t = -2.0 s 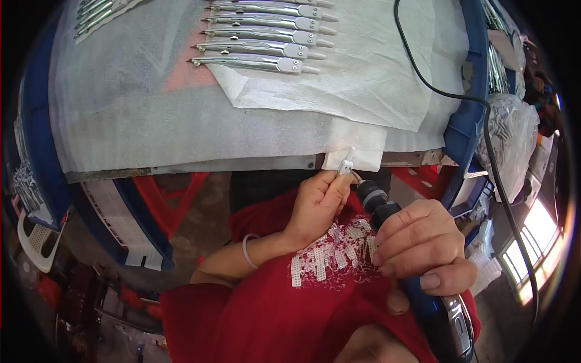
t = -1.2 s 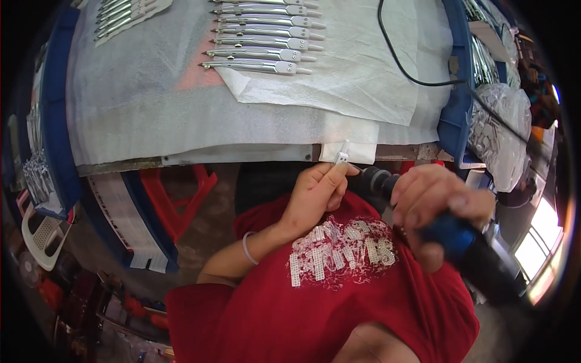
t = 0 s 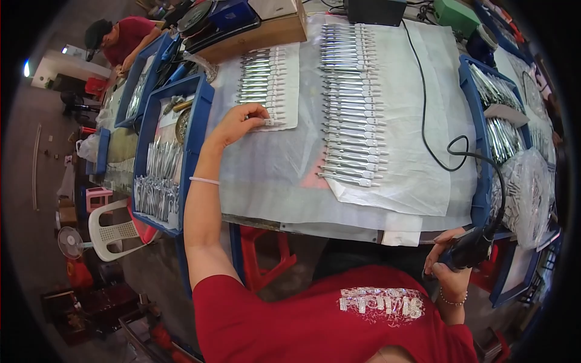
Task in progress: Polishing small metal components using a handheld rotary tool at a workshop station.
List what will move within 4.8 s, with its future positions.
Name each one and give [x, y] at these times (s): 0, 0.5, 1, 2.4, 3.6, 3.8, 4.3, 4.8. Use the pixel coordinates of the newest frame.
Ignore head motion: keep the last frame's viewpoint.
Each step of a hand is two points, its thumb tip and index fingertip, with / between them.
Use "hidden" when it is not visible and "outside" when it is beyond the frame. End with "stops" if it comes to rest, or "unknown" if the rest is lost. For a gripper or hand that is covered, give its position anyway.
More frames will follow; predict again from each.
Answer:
blue and black corded rotary tool: [461, 252] [462, 253] [458, 263] [460, 272] [451, 252] [445, 276] [424, 276] [418, 278]
silver drafting compass with gray head: hidden hidden [346, 72] [384, 255] [394, 251] stops
left hand: [262, 122]/[266, 118] [259, 114]/[264, 109] [347, 73]/[349, 68] [385, 256]/[391, 256] [396, 249]/[405, 255] stops
right hand: [432, 266]/[443, 237] [429, 266]/[441, 236] [424, 273]/[439, 245] [423, 280]/[438, 251] [421, 261]/[437, 227] [432, 305]/[459, 266] [409, 304]/[431, 271] [400, 295]/[416, 280]

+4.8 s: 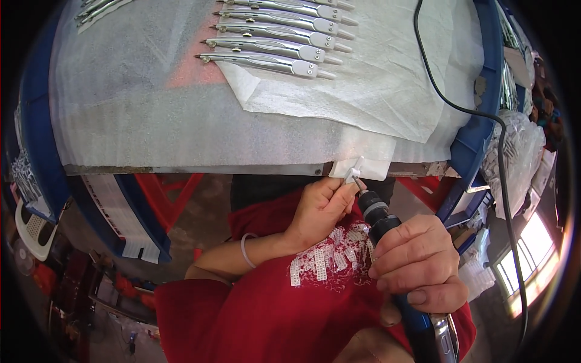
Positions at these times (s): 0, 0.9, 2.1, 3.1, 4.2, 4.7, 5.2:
blue and black corded rotary tool: [410, 290] [418, 298] [416, 287] [412, 291] [417, 288] [472, 200] [478, 213]
silver drafting compass with gray head: [346, 182] [345, 182] [345, 181] [345, 181] [344, 181] [343, 210] [330, 208]
left hand: [353, 185]/[363, 191] [352, 184]/[361, 192] [353, 184]/[359, 193] [351, 183]/[359, 191] [352, 184]/[358, 192] [343, 179]/[368, 207] [339, 215]/[358, 195]
right hand: [380, 314]/[408, 296] [388, 325]/[431, 304] [384, 309]/[420, 290] [377, 312]/[417, 292] [383, 311]/[419, 290] [439, 207]/[445, 155] [460, 225]/[462, 176]

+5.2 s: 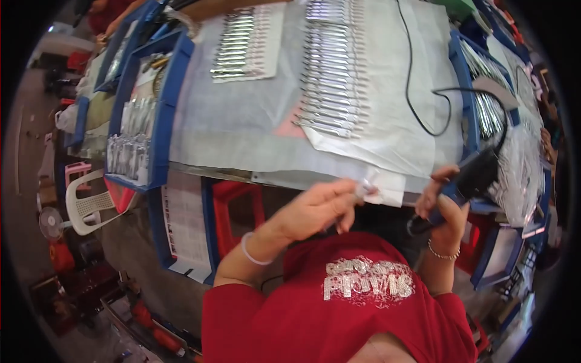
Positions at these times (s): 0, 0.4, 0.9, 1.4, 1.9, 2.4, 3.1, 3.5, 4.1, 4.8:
blue and black corded rotary tool: [456, 191] [447, 206] [445, 198] [440, 196] [444, 207] [444, 204] [476, 234] [445, 244] [413, 202] [431, 229]
silver drafting compass with gray head: [352, 194] [223, 62] [236, 68] [235, 69] hidden hidden hidden hidden hidden hidden
silver drafting compass with gray head: hidden hidden hidden hidden [331, 28] [330, 31] [351, 151] [373, 224] [371, 215] [372, 214]
left hand: [357, 196]/[372, 196] [230, 60]/[233, 56] [238, 66]/[241, 65] [236, 58]/[240, 56] [330, 27]/[332, 23] [332, 31]/[330, 24] [359, 155]/[361, 144] [377, 214]/[385, 229] [368, 203]/[381, 218] [379, 213]/[386, 219]
right hand: [441, 199]/[437, 173] [422, 219]/[426, 191] [414, 210]/[424, 185] [409, 208]/[421, 180] [409, 218]/[421, 190] [411, 215]/[422, 187] [450, 240]/[461, 207] [406, 247]/[422, 216] [386, 210]/[394, 191] [419, 260]/[448, 218]

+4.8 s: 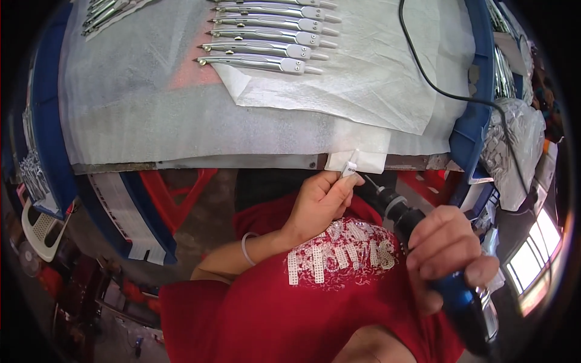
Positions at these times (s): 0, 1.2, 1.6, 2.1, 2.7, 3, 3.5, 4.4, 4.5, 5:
blue and black corded rotary tool: [443, 272] [405, 275] [406, 278] [418, 278] [412, 276] [413, 275] [415, 277] [412, 271] [414, 273] [417, 273]
right hand: [417, 310]/[472, 274] [373, 301]/[404, 281] [375, 298]/[407, 280] [386, 309]/[435, 283] [389, 292]/[409, 277] [384, 296]/[413, 276] [383, 312]/[431, 282] [376, 303]/[420, 277] [379, 309]/[431, 279] [383, 302]/[427, 279]

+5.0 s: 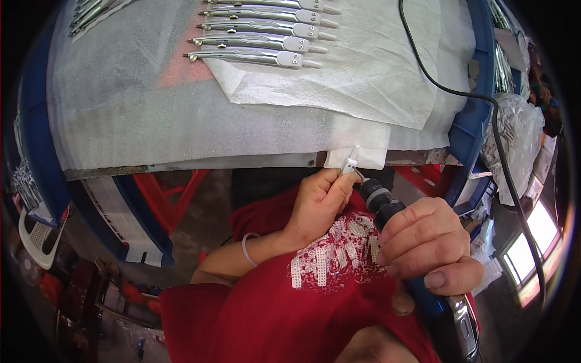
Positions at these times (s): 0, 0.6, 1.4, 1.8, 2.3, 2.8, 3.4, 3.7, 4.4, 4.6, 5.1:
blue and black corded rotary tool: [421, 274] [450, 283] [480, 249] [481, 232] [471, 234] [461, 233] [461, 254] [463, 245] [459, 259] [461, 273] [455, 279]
silver drafting compass with gray head: [343, 174] [276, 124] [90, 25] hidden outside outside hidden hidden hidden hidden hidden
left hand: [352, 176]/[359, 186] [350, 174]/[359, 181] [93, 32]/[99, 10] unknown
right hand: [388, 303]/[431, 281] [417, 305]/[476, 267] [457, 251]/[477, 201] [452, 233]/[473, 185] [427, 229]/[459, 185] [415, 226]/[451, 189] [410, 239]/[457, 208] [418, 233]/[460, 201] [415, 255]/[454, 224] [418, 266]/[461, 240] [409, 270]/[450, 246]

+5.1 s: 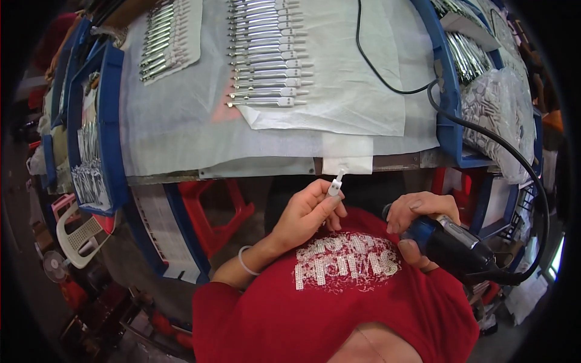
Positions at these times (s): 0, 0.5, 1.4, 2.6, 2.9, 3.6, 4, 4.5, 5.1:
blue and black corded rotary tool: [440, 243] [410, 193] [416, 209] [376, 227] [371, 223] [367, 217] [376, 220] [374, 220] [370, 218]
silver drafting compass with gray head: [330, 198] [339, 196] [344, 185] stops
left hand: [336, 198]/[342, 197] [336, 175]/[358, 193] [351, 184]/[362, 191] stops
right hand: [392, 243]/[416, 205] [369, 198]/[378, 173] [396, 244]/[425, 186] [357, 252]/[378, 228] [344, 247]/[368, 226] [346, 253]/[370, 212] [357, 257]/[383, 213] [356, 239]/[371, 221] [350, 251]/[375, 210]

